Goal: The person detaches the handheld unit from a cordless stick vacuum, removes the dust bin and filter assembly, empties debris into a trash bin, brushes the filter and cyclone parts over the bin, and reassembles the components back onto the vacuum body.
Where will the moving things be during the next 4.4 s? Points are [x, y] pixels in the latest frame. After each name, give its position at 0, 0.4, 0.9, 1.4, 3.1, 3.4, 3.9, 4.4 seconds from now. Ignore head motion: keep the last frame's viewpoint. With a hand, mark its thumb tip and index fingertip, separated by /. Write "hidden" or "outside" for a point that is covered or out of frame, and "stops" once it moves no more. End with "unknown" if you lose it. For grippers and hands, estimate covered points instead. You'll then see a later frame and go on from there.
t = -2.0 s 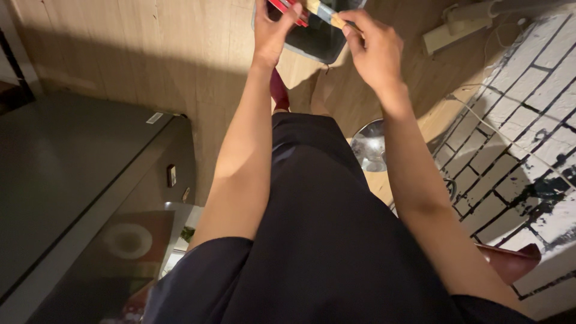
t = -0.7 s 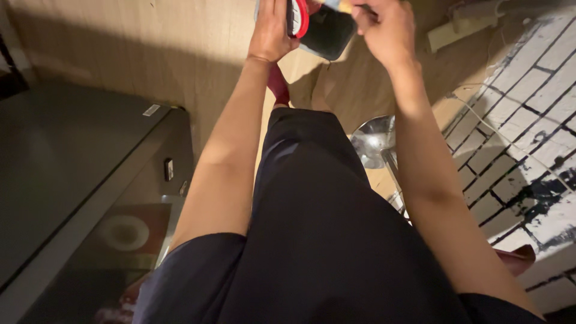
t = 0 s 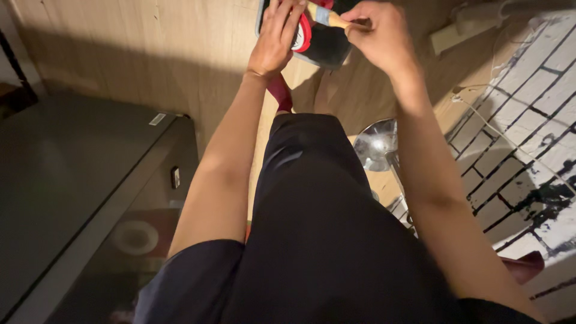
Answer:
red cyclone filter assembly: [301, 30] [302, 30] [300, 26] [290, 16] [282, 7] [286, 9] [298, 10] [308, 4]
wooden brush with red-tipped handle: [334, 19] [331, 11] [339, 7] [328, 12] [331, 23] [335, 28] [335, 16] hidden
left hand: [286, 35]/[303, 3] [293, 35]/[306, 10] [286, 30]/[299, 3] [289, 38]/outside [302, 6]/outside [303, 19]/outside [298, 27]/outside [302, 21]/outside
right hand: [353, 21]/[350, 8] [349, 17]/[346, 7] [349, 12]/[348, 8] [336, 25]/[337, 14] [337, 32]/[334, 11] [341, 35]/[340, 17] [344, 37]/[338, 17] [346, 31]/[335, 9]

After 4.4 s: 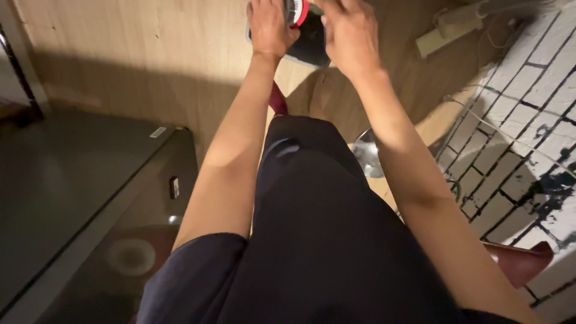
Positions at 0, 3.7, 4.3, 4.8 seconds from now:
red cyclone filter assembly: [297, 11] [258, 29] [264, 28] [263, 25]
wooden brush with red-tipped handle: hidden [322, 22] [313, 26] [314, 40]
left hand: [293, 27]/outside [262, 23]/[243, 3] [260, 9]/[259, 13] [248, 0]/[257, 11]
right hand: [332, 27]/[320, 7] [317, 18]/[311, 19] [319, 26]/[314, 18] [319, 49]/[318, 39]

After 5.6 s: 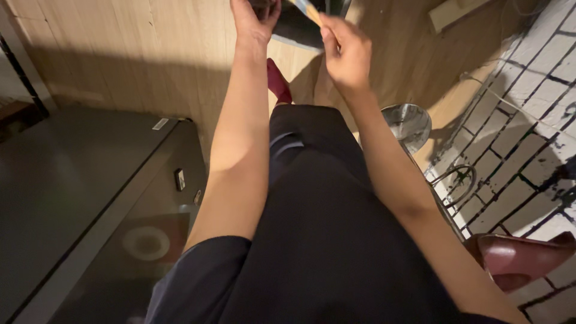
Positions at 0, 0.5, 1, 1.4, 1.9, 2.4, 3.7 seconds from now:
red cyclone filter assembly: hidden hidden [251, 4] [255, 11] [257, 9] [263, 9] hidden
wooden brush with red-tipped handle: [312, 14] [296, 10] [318, 15] [330, 12] [315, 12] hidden [315, 22]
right hand: [320, 28]/[318, 16] [320, 21]/[317, 11] [327, 21]/[323, 13] [340, 21]/[334, 16] [340, 8]/[338, 8] outside/[342, 6] [336, 28]/[332, 23]

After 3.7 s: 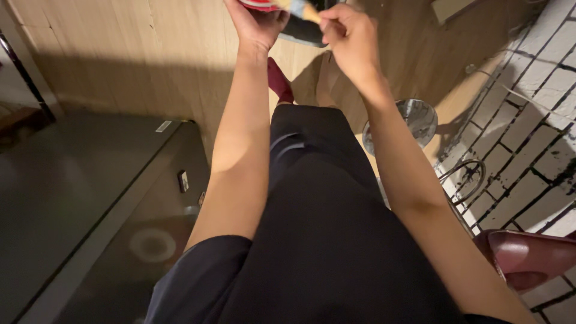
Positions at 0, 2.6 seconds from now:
right hand: [331, 20]/[327, 14] outside

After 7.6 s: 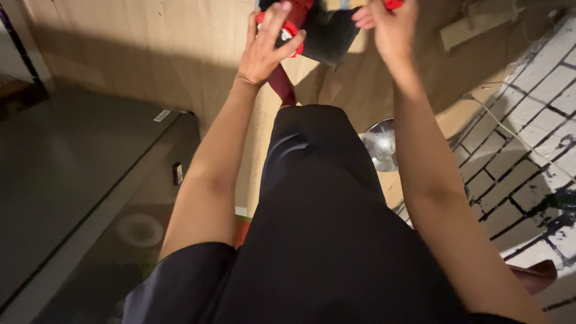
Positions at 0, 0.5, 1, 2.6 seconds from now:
red cyclone filter assembly: [288, 20] [300, 22] [310, 19] hidden
left hand: [284, 43]/[301, 31] [298, 48]/[287, 13] [302, 53]/outside unknown

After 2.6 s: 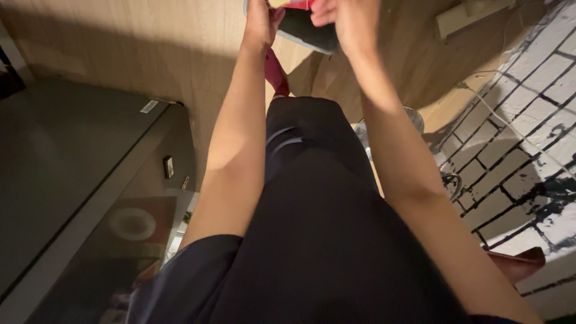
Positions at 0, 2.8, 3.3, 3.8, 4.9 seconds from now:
red cyclone filter assembly: hidden hidden hidden [283, 4] [296, 15]
wooden brush with red-tipped handle: hidden [323, 13] [330, 30] [373, 8] hidden

